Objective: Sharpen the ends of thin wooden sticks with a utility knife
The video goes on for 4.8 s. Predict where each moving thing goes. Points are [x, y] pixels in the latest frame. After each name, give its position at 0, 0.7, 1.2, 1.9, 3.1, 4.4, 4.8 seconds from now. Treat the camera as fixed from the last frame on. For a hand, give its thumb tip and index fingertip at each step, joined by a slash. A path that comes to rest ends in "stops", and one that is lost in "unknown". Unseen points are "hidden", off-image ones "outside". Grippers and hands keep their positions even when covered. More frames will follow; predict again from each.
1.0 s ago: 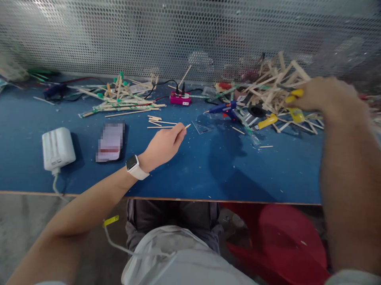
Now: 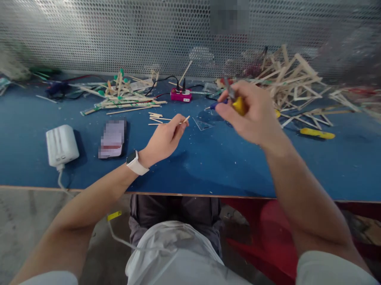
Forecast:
yellow utility knife with exposed blade: [236, 101] [194, 126] [192, 133] [191, 133] [190, 135] [192, 130] [192, 132]
left hand: [184, 124]/[186, 128] [188, 123]/[180, 131] [186, 123]/[179, 129] [193, 121]/[179, 130] [191, 121]/[176, 130] [183, 119]/[182, 127] [186, 125]/[178, 130]
right hand: [211, 108]/[220, 105] [187, 128]/[184, 125] [187, 123]/[188, 134] [187, 120]/[187, 133] [186, 120]/[187, 135] [190, 117]/[188, 131] [188, 120]/[190, 133]

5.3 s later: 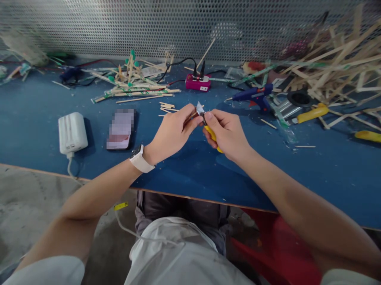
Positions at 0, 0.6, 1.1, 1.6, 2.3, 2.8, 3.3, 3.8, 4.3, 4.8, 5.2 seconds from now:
yellow utility knife with exposed blade: [209, 130] [217, 123] [207, 130] [209, 131] [207, 131] [208, 132] [219, 123] [219, 125] [213, 136] [214, 135] [211, 134]
thin wooden stick: [195, 113] [196, 109] [195, 112] [194, 115] [196, 112] [196, 113] [196, 109] [203, 121] [203, 120] [203, 119] [202, 116]
left hand: [202, 117]/[192, 125] [196, 109]/[197, 121] [194, 115]/[189, 126] [200, 118]/[192, 126] [193, 114]/[192, 124] [199, 118]/[190, 127] [196, 111]/[201, 118] [202, 125]/[198, 131] [208, 123]/[200, 130] [209, 124]/[203, 129] [208, 121]/[203, 126]
right hand: [205, 110]/[204, 127] [216, 100]/[210, 117] [203, 112]/[201, 129] [203, 110]/[204, 128] [201, 112]/[200, 129] [201, 111]/[202, 130] [213, 93]/[211, 114] [204, 121]/[210, 132] [208, 115]/[210, 140] [208, 114]/[210, 135] [206, 111]/[208, 132]

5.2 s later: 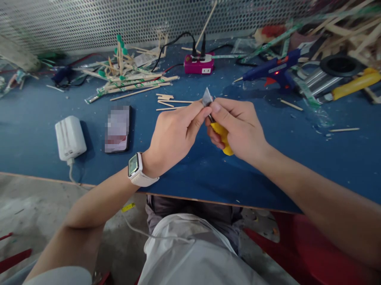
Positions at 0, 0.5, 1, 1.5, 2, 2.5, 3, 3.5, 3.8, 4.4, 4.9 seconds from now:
left hand: [211, 111]/[206, 118] [215, 108]/[211, 115] [210, 115]/[227, 102] [208, 111]/[217, 112] [218, 111]/[220, 107] [215, 108]/[213, 115] [209, 108]/[221, 103] [212, 107]/[221, 105] [212, 108]/[221, 103] [214, 108]/[220, 108] [215, 109]/[221, 103]
right hand: [208, 99]/[212, 126] [211, 98]/[210, 126] [211, 101]/[213, 129] [211, 98]/[213, 124] [210, 98]/[214, 123] [213, 93]/[215, 122] [212, 101]/[211, 127] [211, 102]/[210, 126] [209, 103]/[209, 127] [213, 97]/[213, 126] [212, 106]/[217, 130]

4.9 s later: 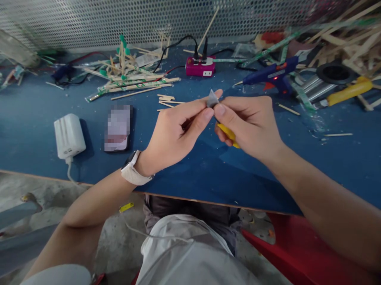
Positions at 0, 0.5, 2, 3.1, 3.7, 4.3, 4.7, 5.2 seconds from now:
left hand: [218, 111]/[223, 105] [218, 112]/[222, 115] [218, 111]/[216, 120] [221, 114]/[216, 114] [218, 112]/[207, 119] [206, 110]/[209, 119] [207, 114]/[207, 124] [220, 118]/[214, 116]
right hand: [215, 108]/[218, 132] [211, 109]/[218, 131] [211, 103]/[212, 130] [212, 101]/[216, 127] [211, 101]/[215, 129] [211, 106]/[213, 130] [210, 105]/[214, 130] [212, 101]/[218, 128]

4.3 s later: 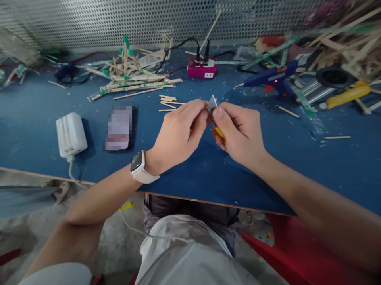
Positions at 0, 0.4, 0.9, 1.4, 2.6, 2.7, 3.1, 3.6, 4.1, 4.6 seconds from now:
left hand: [208, 111]/[210, 120] [209, 114]/[209, 124] [222, 119]/[216, 117] [223, 117]/[211, 126] [218, 113]/[210, 126] [218, 112]/[210, 127] [219, 113]/[206, 128] [212, 115]/[207, 132] [206, 113]/[207, 127] [213, 112]/[208, 126]
right hand: [213, 107]/[214, 131] [212, 106]/[215, 131] [215, 102]/[219, 129] [215, 104]/[223, 130] [215, 103]/[215, 128] [215, 103]/[215, 128] [216, 101]/[216, 128] [217, 106]/[215, 130] [216, 103]/[215, 130] [216, 101]/[214, 127]

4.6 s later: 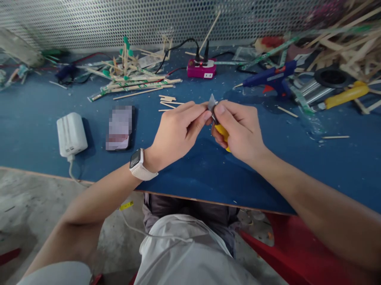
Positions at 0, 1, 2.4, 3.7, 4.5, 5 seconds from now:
thin wooden stick: [207, 109] [206, 110] [206, 108] [205, 106] [202, 113] [199, 114]
left hand: [211, 111]/[206, 126] [207, 112]/[208, 124] [213, 111]/[209, 124] [212, 109]/[214, 117] [218, 115]/[218, 112] [215, 114]/[214, 109]

